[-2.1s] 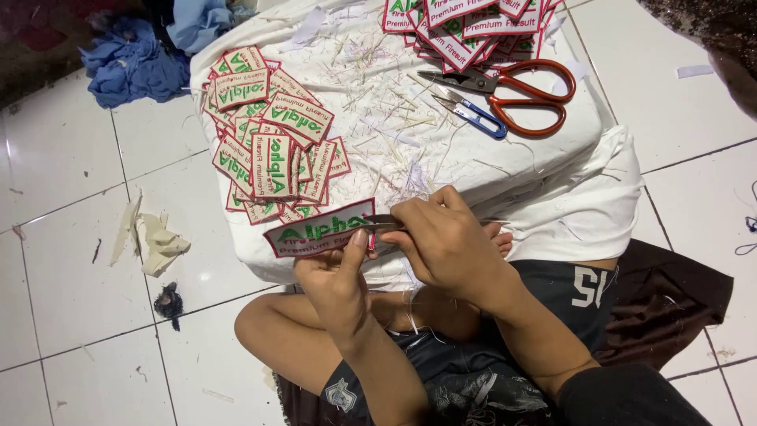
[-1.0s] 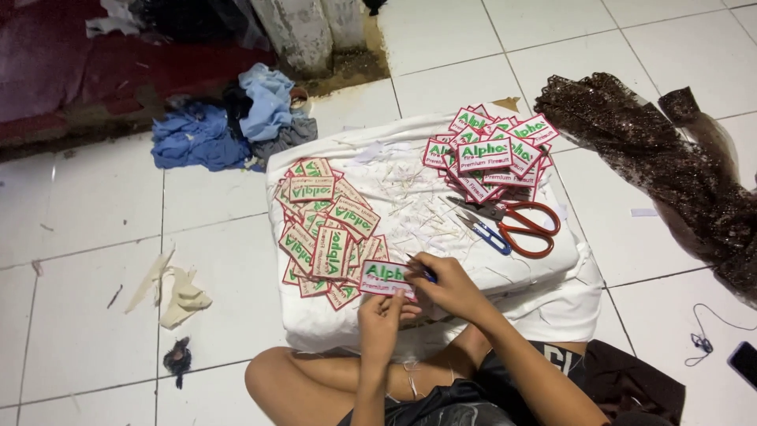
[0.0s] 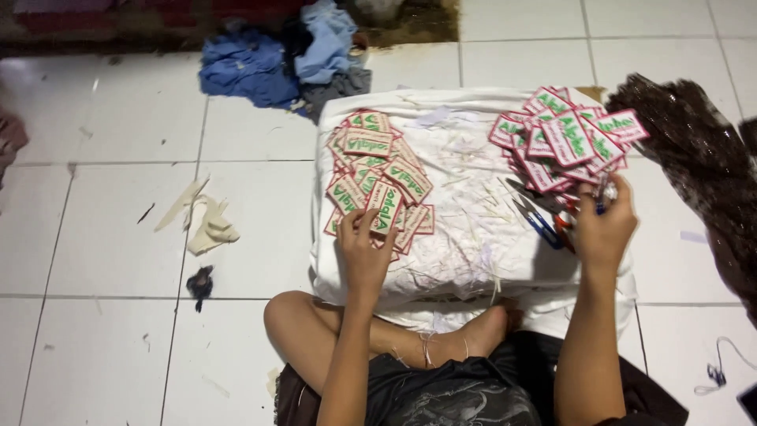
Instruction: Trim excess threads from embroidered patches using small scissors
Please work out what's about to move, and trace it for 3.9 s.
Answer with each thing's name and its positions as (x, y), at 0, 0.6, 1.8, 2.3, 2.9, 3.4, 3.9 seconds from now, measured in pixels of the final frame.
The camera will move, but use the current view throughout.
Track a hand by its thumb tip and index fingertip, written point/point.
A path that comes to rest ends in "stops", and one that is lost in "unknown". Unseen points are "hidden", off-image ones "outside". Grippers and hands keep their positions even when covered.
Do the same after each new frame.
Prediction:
red-bordered Alpha embroidered patch: (383, 209) (417, 211) (425, 188) (426, 189) (438, 193) (432, 189) (407, 204)
small blue thread snips: (601, 196) (447, 235) (417, 244) (412, 244) (413, 248) (427, 230) (420, 220)
left hand: (395, 230)/(378, 212) (375, 236)/(373, 229) (394, 245)/(387, 248) (390, 247)/(384, 253) (391, 248)/(388, 251) (408, 244)/(394, 229) (405, 247)/(393, 229)
right hand: (588, 188)/(613, 174) (427, 236)/(424, 215) (421, 254)/(427, 244) (419, 253)/(420, 243) (422, 256)/(421, 247) (440, 236)/(439, 228) (422, 229)/(432, 226)

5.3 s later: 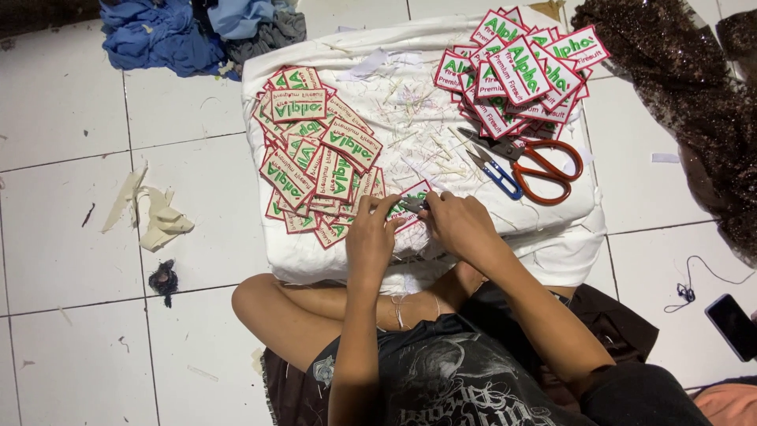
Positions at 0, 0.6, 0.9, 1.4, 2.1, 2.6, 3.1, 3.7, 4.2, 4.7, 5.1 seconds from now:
small blue thread snips: (421, 207) (421, 207) (420, 212) (420, 212) (429, 223) (421, 217) (425, 218) (428, 216) (423, 217) stops
left hand: (405, 222)/(400, 200) (405, 221)/(389, 213) (406, 222)/(389, 207) (407, 225)/(391, 206) (401, 220)/(400, 202) (396, 212)/(397, 214) (397, 222)/(391, 208) stops
right hand: (426, 213)/(433, 208) (427, 213)/(429, 205) (432, 219)/(432, 209) (424, 221)/(429, 212) (431, 230)/(441, 226) (434, 227)/(432, 218) (442, 224)/(435, 216) (430, 225)/(435, 219) stops

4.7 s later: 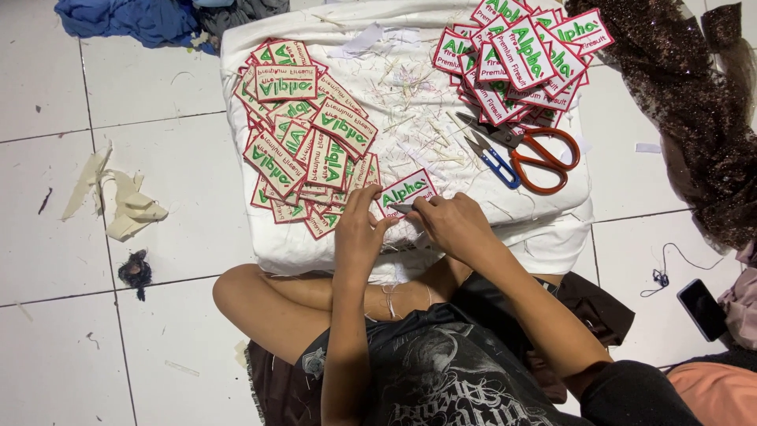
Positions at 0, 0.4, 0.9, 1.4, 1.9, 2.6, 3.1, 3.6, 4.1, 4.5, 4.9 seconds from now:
red-bordered Alpha embroidered patch: (407, 195) (407, 195) (408, 195) (409, 195) (409, 198) (407, 195) (405, 195) (404, 195) (406, 196) (422, 192) (422, 185)
small blue thread snips: (413, 211) (412, 210) (414, 209) (413, 211) (409, 214) (418, 215) (405, 216) (402, 219) (447, 199) (449, 202) (452, 190)
left hand: (398, 221)/(380, 190) (398, 221)/(381, 190) (398, 221)/(381, 189) (398, 224)/(382, 189) (396, 224)/(383, 190) (390, 213)/(387, 208) (384, 207)/(377, 211) (381, 205)/(376, 211) (382, 201)/(379, 205) (438, 175)/(433, 174) (429, 172)/(426, 176)
right hand: (416, 211)/(421, 209) (418, 216)/(424, 210) (419, 214)/(428, 210) (421, 219)/(426, 211) (407, 218)/(418, 215) (416, 223)/(430, 219) (407, 223)/(418, 219) (405, 222)/(412, 220) (446, 211)/(461, 210) (447, 208)/(460, 207) (452, 196)/(462, 198)

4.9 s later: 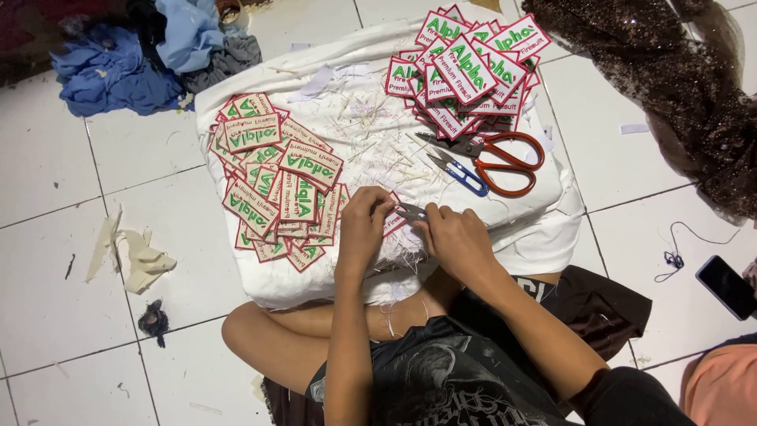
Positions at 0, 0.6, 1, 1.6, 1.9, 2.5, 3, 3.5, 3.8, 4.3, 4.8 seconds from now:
red-bordered Alpha embroidered patch: (388, 214) (381, 218) (377, 224) (383, 228) (385, 220) (408, 229) (412, 232) (407, 242) (406, 249) (399, 245) (382, 254)
small blue thread snips: (419, 214) (413, 214) (414, 218) (419, 219) (446, 206) (486, 231) (498, 241) (493, 247) (496, 259) (486, 245) (427, 267)
left hand: (393, 202)/(391, 205) (373, 202)/(377, 202) (364, 226)/(374, 206) (378, 215)/(382, 214) (300, 233)/(277, 205) (409, 281)/(388, 241) (258, 273)/(293, 266) (316, 284)/(313, 252) (383, 279)/(372, 278) (355, 278)/(363, 280) (332, 273)/(341, 275)
right hand: (419, 221)/(431, 220) (414, 217)/(424, 216) (413, 224)/(422, 214) (398, 227)/(400, 219) (413, 209)/(416, 217) (445, 218)/(439, 231) (455, 224)/(445, 236) (448, 229)/(443, 248) (451, 239)/(445, 257) (442, 235)/(440, 245) (413, 278)/(437, 261)

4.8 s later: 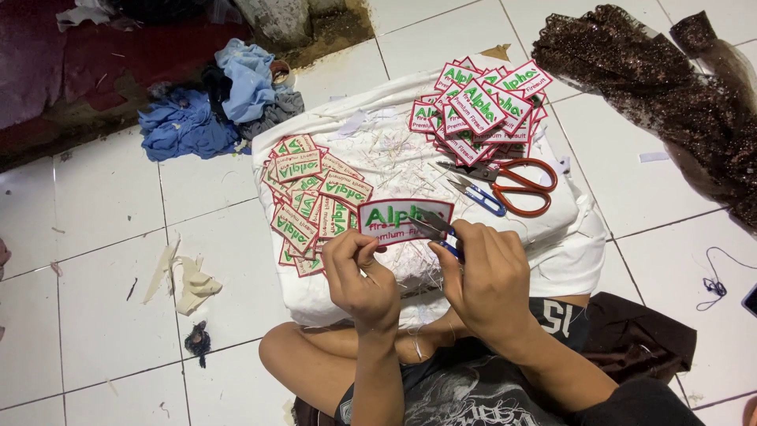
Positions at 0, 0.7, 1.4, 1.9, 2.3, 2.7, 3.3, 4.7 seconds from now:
red-bordered Alpha embroidered patch: (405, 221) (394, 223) (390, 231) (394, 235) (398, 234) (402, 231) (416, 237) (404, 242)
small blue thread snips: (442, 233) (414, 250) (414, 254) (414, 256) (420, 253) (427, 258) (407, 265) (439, 240)
left hand: (365, 235)/(372, 240) (348, 242)/(360, 244) (350, 254)/(359, 258) (357, 253)/(364, 257) (360, 255)/(368, 259) (359, 257)/(367, 259) (362, 258)/(366, 260) (382, 243)/(377, 239)
right hand: (431, 243)/(450, 229) (407, 261)/(425, 248) (406, 266)/(425, 250) (409, 268)/(425, 255) (416, 264)/(430, 254) (426, 271)/(429, 257) (404, 273)/(419, 259) (437, 254)/(431, 219)

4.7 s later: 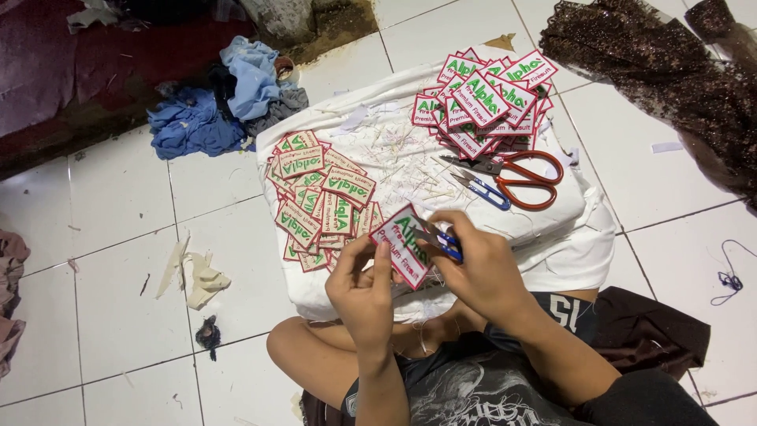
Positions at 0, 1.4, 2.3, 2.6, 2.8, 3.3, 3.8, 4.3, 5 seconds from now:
red-bordered Alpha embroidered patch: (406, 245) (402, 260) (392, 272) (387, 275) (388, 276) (402, 291) stops
small blue thread snips: (442, 243) (419, 254) (417, 248) (415, 249) (415, 249) (419, 258) (424, 275) (416, 271) (418, 273)
left hand: (384, 247)/(379, 242) (374, 252)/(375, 248) (364, 255)/(369, 244) (363, 258)/(369, 247) (363, 259)/(369, 248) (388, 262)/(389, 262) (378, 260)/(377, 255) (381, 270)/(386, 265) (374, 267)/(379, 260)
right hand: (440, 257)/(434, 221) (411, 267)/(417, 246) (407, 258)/(418, 243) (406, 260)/(418, 246) (406, 260)/(418, 246) (405, 268)/(421, 252) (410, 289)/(435, 273) (406, 283)/(422, 264) (410, 287)/(425, 266)

